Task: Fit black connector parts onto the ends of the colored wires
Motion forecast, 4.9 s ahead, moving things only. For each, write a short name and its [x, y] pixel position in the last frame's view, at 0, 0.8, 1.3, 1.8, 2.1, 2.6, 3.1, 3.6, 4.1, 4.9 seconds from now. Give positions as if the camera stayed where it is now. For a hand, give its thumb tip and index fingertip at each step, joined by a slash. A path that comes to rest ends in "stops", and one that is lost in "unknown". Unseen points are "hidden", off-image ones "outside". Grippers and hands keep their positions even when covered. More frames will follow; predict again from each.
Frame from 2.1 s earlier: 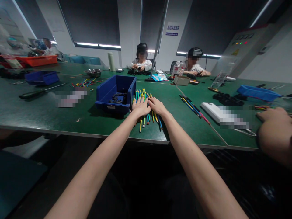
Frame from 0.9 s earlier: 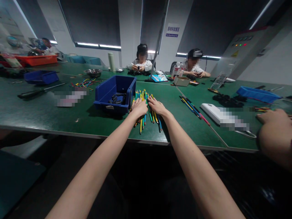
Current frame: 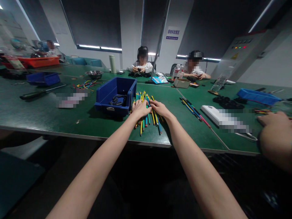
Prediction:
blue wire with metal terminal: hidden hidden hidden [150, 95] [163, 91] [156, 97] stops
black connector sleeve: hidden hidden hidden hidden hidden hidden hidden hidden [122, 97] [121, 91]
left hand: [151, 107]/[148, 105] [150, 109]/[147, 108] [152, 109]/[149, 106] [152, 105]/[150, 106] [151, 101]/[153, 100] [120, 94]/[121, 93] [123, 104]/[127, 103] [125, 101]/[128, 101] [125, 98]/[123, 101] [120, 87]/[121, 93]
right hand: [151, 105]/[149, 102] [150, 104]/[151, 101] [149, 104]/[150, 102] [151, 99]/[149, 102] [161, 94]/[159, 95] [157, 99]/[155, 101] stops

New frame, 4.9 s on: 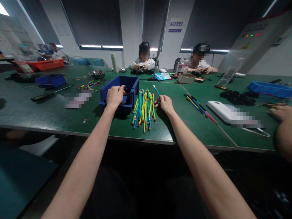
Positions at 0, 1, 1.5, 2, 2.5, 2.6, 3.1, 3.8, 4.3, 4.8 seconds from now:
blue wire with metal terminal: [158, 94] [163, 101] [162, 101] [161, 100] [160, 99] [160, 99] [159, 99] [160, 100] [157, 102] [160, 101]
black connector sleeve: [125, 89] [151, 100] [151, 100] [151, 101] [151, 99] [150, 99] [151, 100] [151, 100] [150, 101] [154, 100]
left hand: [123, 85]/[124, 91] [151, 99]/[153, 103] [151, 99]/[153, 103] [152, 99]/[153, 103] [151, 100]/[154, 98] [151, 100]/[154, 98] [154, 102]/[156, 100] [154, 103]/[157, 101] [146, 97]/[149, 98] [149, 98]/[149, 102]
right hand: [160, 96]/[157, 99] [168, 98]/[167, 104] [168, 98]/[167, 103] [165, 96]/[166, 103] [163, 96]/[165, 101] [163, 96]/[165, 100] [160, 97]/[162, 100] [157, 99]/[158, 100] [155, 102]/[153, 100] [157, 103]/[156, 102]

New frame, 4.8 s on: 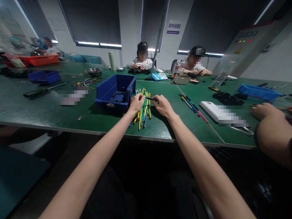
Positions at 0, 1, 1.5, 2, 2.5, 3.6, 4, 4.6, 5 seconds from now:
left hand: [144, 97]/[145, 100] [145, 96]/[145, 103] [144, 98]/[145, 102] [144, 98]/[145, 103] [147, 98]/[147, 103] [147, 99]/[147, 101] [147, 98]/[146, 100] [119, 104]/[127, 101] [78, 93]/[77, 86]

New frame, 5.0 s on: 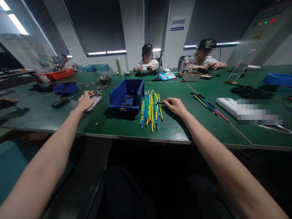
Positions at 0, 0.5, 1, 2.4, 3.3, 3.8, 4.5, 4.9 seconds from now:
blue wire with metal terminal: [166, 104] [166, 104] [165, 104] [166, 104] [171, 99] [169, 100] stops
black connector sleeve: [161, 103] [161, 104] [161, 103] [161, 104] [166, 97] [163, 98] stops
left hand: [93, 100]/[92, 94] [96, 98]/[95, 95] [86, 99]/[86, 94] [87, 101]/[88, 100] [155, 95]/[159, 93] [157, 95]/[157, 98] stops
right hand: [163, 102]/[164, 105] [164, 102]/[164, 105] [164, 102]/[165, 105] [164, 102]/[165, 106] [169, 99]/[169, 99] [166, 102]/[166, 100] stops

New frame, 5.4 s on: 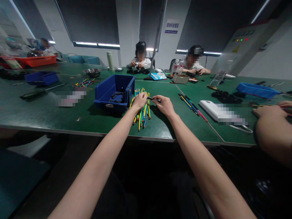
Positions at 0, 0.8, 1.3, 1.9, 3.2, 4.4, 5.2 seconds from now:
black connector sleeve: [151, 99] [152, 98] [156, 100] [162, 100] [164, 100] [172, 99] [169, 103]
left hand: [145, 96]/[147, 100] [146, 95]/[147, 99] [144, 95]/[145, 97] [104, 86]/[107, 81] [91, 96]/[74, 87] [146, 102]/[146, 101] [147, 102]/[147, 101]
right hand: [154, 101]/[152, 99] [153, 101]/[152, 99] [159, 103]/[159, 100] [166, 103]/[164, 103] [165, 103]/[163, 103] [173, 105]/[171, 103] [167, 103]/[171, 103]

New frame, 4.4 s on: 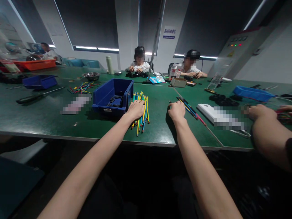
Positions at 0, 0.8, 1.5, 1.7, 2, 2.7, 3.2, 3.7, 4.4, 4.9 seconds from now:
right hand: [171, 109]/[169, 107] [165, 107]/[169, 107] [165, 105]/[168, 105] [152, 103]/[153, 104] [147, 107]/[147, 103] [148, 106]/[147, 103] [152, 107]/[146, 104] [149, 107]/[148, 102] [149, 106]/[147, 103] [147, 107]/[146, 102]

